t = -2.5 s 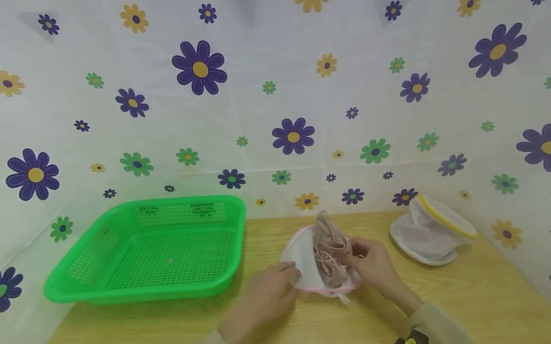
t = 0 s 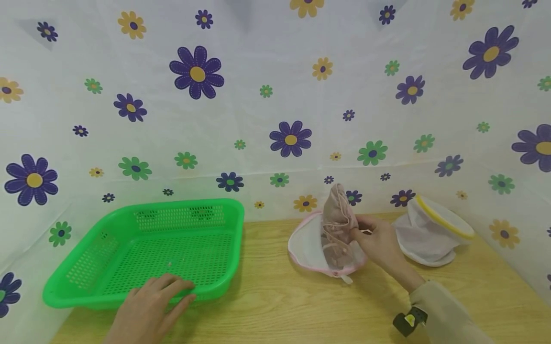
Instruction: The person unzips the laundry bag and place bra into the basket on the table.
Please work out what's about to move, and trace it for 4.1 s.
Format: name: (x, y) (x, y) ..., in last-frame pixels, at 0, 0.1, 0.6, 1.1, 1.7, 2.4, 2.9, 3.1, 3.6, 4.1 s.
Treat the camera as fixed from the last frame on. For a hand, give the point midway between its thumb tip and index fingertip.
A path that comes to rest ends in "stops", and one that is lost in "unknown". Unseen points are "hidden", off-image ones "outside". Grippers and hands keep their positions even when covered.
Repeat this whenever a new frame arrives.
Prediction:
dusty pink satin bra: (339, 224) (339, 222) (340, 214) (342, 206) (325, 190) (282, 188) (248, 192) (233, 197) (216, 220) (208, 240)
left hand: (192, 287) (192, 287) (192, 287) (190, 286) (189, 285) (171, 285) stops
right hand: (337, 220) (337, 218) (339, 211) (341, 201) (325, 192) (285, 191) (253, 194) (240, 198) (222, 217) (212, 241)

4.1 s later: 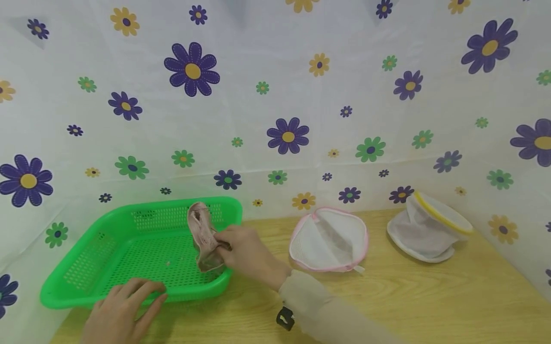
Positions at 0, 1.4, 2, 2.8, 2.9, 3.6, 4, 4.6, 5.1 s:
dusty pink satin bra: (206, 239) (184, 259) stops
pink-trimmed mesh laundry bag: (329, 240) (324, 238) (323, 241) (286, 245) (286, 243) (296, 237) stops
yellow-trimmed mesh laundry bag: (429, 227) (429, 227) (429, 227) (429, 227) (429, 227) (429, 227) (429, 227) (427, 229) (421, 238)
right hand: (210, 240) (301, 236) (314, 255) (286, 259) (286, 258) (297, 241) (329, 218) (406, 208) (397, 228)

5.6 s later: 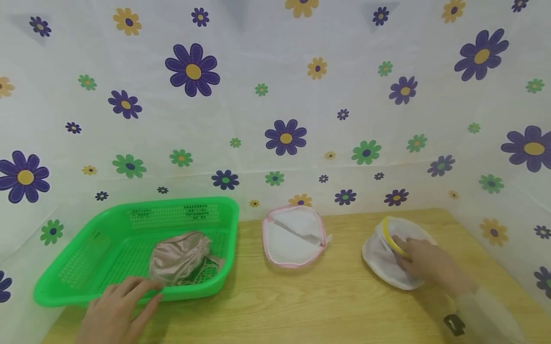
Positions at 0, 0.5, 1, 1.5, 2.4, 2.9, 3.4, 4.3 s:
yellow-trimmed mesh laundry bag: (399, 251) (383, 265) (366, 274) (350, 281) (329, 285) (320, 286) stops
left hand: (163, 284) (163, 284) (162, 283) (164, 283) (173, 278) (265, 320) (282, 329) (289, 326)
right hand: (378, 244) (360, 255) (344, 265) (324, 284) (313, 290) (319, 286) (315, 287) (303, 310)

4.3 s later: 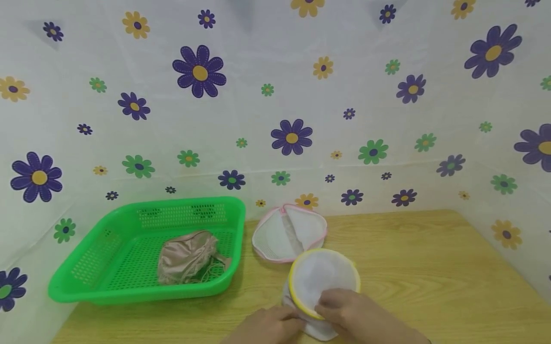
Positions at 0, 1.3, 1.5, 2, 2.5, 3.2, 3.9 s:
left hand: (294, 327) (301, 302) (306, 298) stops
right hand: (309, 311) (332, 257) (334, 257) (340, 258) (340, 256) (346, 259) (346, 260)

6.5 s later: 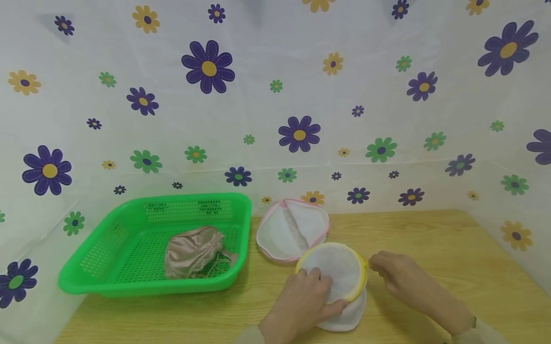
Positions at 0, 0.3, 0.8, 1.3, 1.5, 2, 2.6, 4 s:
left hand: (320, 288) (321, 289) (315, 298) (314, 293) stops
right hand: (358, 262) (358, 264) (357, 259) (356, 260) (356, 261) (359, 264) (361, 270) (360, 274)

